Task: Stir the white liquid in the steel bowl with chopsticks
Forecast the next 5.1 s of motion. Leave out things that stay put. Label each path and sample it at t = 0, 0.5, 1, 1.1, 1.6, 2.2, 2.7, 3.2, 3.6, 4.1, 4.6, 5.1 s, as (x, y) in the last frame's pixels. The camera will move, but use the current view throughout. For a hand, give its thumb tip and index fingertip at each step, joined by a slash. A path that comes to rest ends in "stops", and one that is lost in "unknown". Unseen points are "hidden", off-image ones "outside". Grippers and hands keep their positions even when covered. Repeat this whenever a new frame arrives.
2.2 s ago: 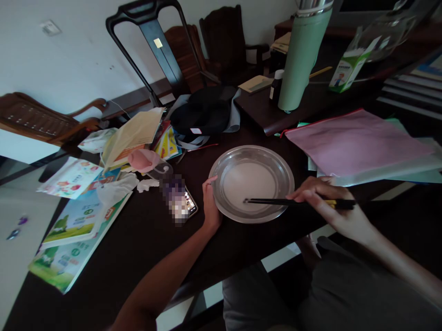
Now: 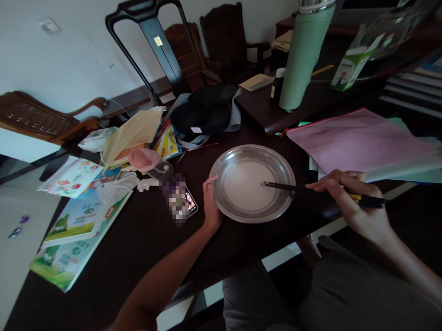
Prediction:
pair of black chopsticks: (323, 193) (280, 192) (328, 200) (319, 203) (297, 187) (283, 196) (325, 196) (281, 193) (322, 195) (284, 193) (326, 204) (286, 189)
right hand: (322, 183)/(313, 194) (282, 193)/(278, 196) (328, 185)/(318, 199) (318, 189)/(310, 202) (297, 183)/(293, 190) (285, 196)/(282, 201) (326, 186)/(316, 199) (284, 195)/(280, 199) (322, 185)/(312, 198) (285, 195)/(282, 199) (325, 190)/(316, 204) (288, 190)/(284, 195)

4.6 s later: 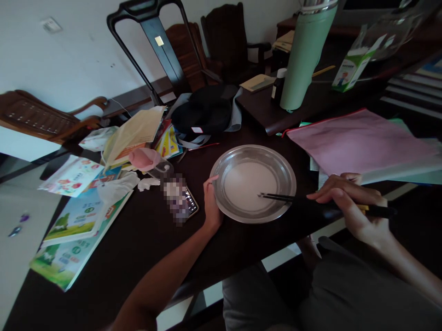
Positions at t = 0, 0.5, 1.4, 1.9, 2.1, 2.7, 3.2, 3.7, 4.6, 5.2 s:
pair of black chopsticks: (327, 204) (286, 190) (301, 190) (315, 207) (283, 198) (315, 204) (315, 191) (290, 202) (288, 198) (321, 206)
right hand: (327, 190)/(317, 205) (289, 191)/(285, 195) (301, 187)/(295, 193) (314, 197)/(307, 210) (286, 199)/(281, 203) (316, 194)/(307, 207) (314, 183)/(305, 193) (292, 200)/(288, 206) (290, 198)/(286, 203) (319, 192)/(313, 207)

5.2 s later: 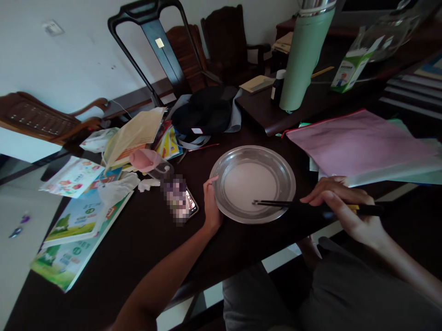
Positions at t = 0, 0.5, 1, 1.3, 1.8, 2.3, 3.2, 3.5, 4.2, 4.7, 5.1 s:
pair of black chopsticks: (320, 206) (311, 194) (295, 204) (291, 192) (304, 203) (315, 193) (326, 197) (306, 205) (330, 201) (285, 192) (328, 203)
right hand: (318, 193)/(312, 208) (311, 187)/(303, 195) (297, 198)/(293, 207) (293, 192)/(289, 196) (306, 193)/(299, 205) (315, 185)/(306, 195) (326, 186)/(316, 199) (307, 197)/(301, 209) (327, 187)/(317, 202) (286, 194)/(283, 196) (328, 189)/(316, 204)

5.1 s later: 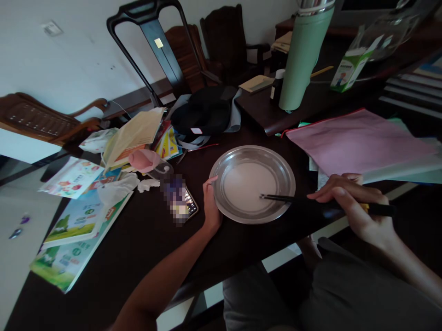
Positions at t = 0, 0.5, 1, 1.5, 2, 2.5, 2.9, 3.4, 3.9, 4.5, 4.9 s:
pair of black chopsticks: (328, 203) (293, 190) (309, 204) (304, 189) (291, 199) (319, 195) (293, 200) (320, 199) (296, 189) (286, 196) (324, 195)
right hand: (327, 189)/(316, 204) (293, 189)/(288, 193) (311, 195)/(303, 206) (305, 186)/(298, 192) (293, 196)/(289, 202) (321, 186)/(310, 198) (296, 198)/(290, 204) (322, 187)/(311, 201) (297, 187)/(292, 193) (288, 196)/(284, 200) (325, 185)/(314, 197)

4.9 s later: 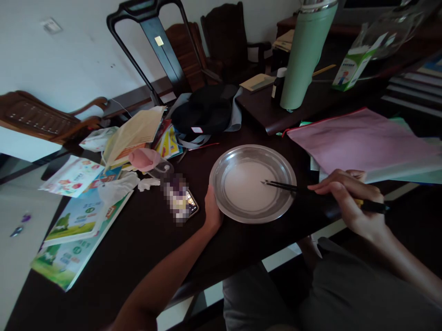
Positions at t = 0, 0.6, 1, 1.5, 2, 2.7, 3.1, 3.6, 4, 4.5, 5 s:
pair of black chopsticks: (325, 195) (294, 189) (324, 204) (305, 188) (295, 200) (323, 206) (290, 189) (302, 204) (305, 188) (305, 204) (319, 190)
right hand: (327, 184)/(315, 197) (296, 187)/(290, 193) (325, 190)/(315, 206) (305, 184)/(300, 192) (298, 196)/(292, 203) (323, 193)/(314, 208) (292, 190)/(288, 195) (303, 196)/(298, 207) (305, 185)/(300, 193) (306, 196)/(299, 207) (318, 182)/(310, 192)

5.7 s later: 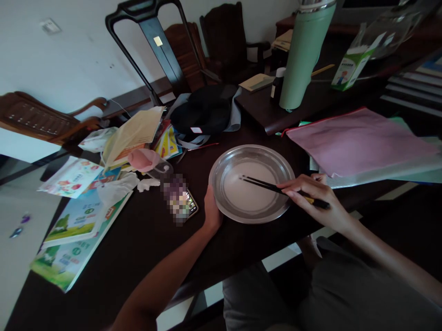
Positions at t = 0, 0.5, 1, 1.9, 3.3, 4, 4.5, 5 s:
pair of black chopsticks: (286, 191) (324, 206) (295, 189) (315, 192) (292, 201) (329, 207) (299, 191) (302, 207)
right hand: (287, 193)/(285, 198) (327, 190)/(317, 207) (295, 189)/(290, 193) (314, 185)/(307, 195) (294, 198)/(289, 204) (331, 193)/(321, 208) (299, 189)/(295, 195) (305, 202)/(299, 211)

